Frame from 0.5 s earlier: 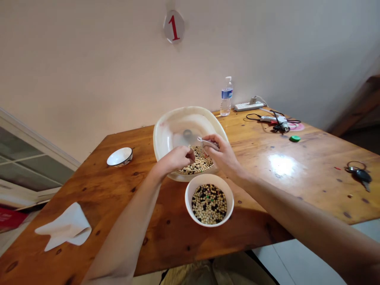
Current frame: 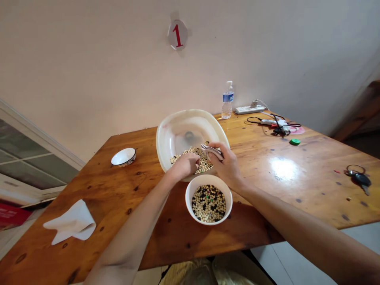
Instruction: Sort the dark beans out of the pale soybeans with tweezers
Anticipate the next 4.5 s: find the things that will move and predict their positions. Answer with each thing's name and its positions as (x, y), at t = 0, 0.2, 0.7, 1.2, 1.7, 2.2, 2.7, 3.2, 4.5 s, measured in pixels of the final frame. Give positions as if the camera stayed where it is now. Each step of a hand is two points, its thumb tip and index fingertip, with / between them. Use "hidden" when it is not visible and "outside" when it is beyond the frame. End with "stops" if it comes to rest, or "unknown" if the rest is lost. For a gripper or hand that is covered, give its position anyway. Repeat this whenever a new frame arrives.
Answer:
left hand: (193, 166)/(197, 170) (194, 165)/(198, 168) (199, 159)/(200, 161) (205, 157)/(206, 160) (198, 165)/(201, 167) (200, 166)/(201, 169) (206, 154)/(208, 153) (205, 170)/(204, 174) (207, 159)/(209, 158)

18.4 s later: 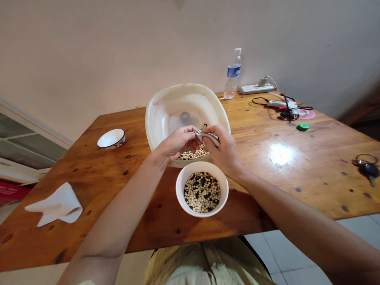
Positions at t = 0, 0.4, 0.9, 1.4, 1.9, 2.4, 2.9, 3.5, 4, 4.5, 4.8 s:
left hand: (199, 137)/(199, 136) (201, 154)/(196, 157) (188, 153)/(190, 157) (197, 134)/(196, 134) (205, 150)/(204, 150) (177, 148)/(182, 150) (181, 148)/(187, 149) (188, 148)/(192, 151) (197, 139)/(199, 142) (202, 141)/(201, 144) (209, 156)/(196, 162)

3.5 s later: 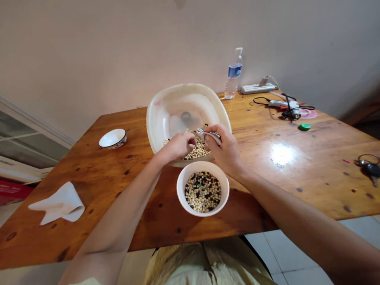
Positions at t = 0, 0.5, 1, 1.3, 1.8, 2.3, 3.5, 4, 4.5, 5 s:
left hand: (189, 148)/(193, 151) (198, 139)/(200, 142) (203, 141)/(202, 144) (210, 156)/(197, 162) (181, 146)/(187, 148) (192, 139)/(197, 144) (196, 140)/(197, 143) (201, 140)/(202, 140) (183, 147)/(185, 150) (180, 152)/(183, 155)

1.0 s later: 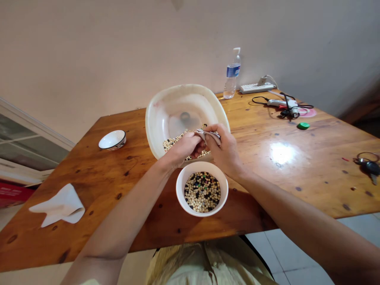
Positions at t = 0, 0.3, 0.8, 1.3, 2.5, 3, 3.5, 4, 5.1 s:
left hand: (201, 141)/(201, 144) (209, 156)/(196, 162) (180, 146)/(186, 149) (191, 140)/(196, 144) (195, 140)/(196, 143) (199, 140)/(201, 140) (182, 148)/(184, 151) (180, 152)/(183, 155) (200, 148)/(199, 152)

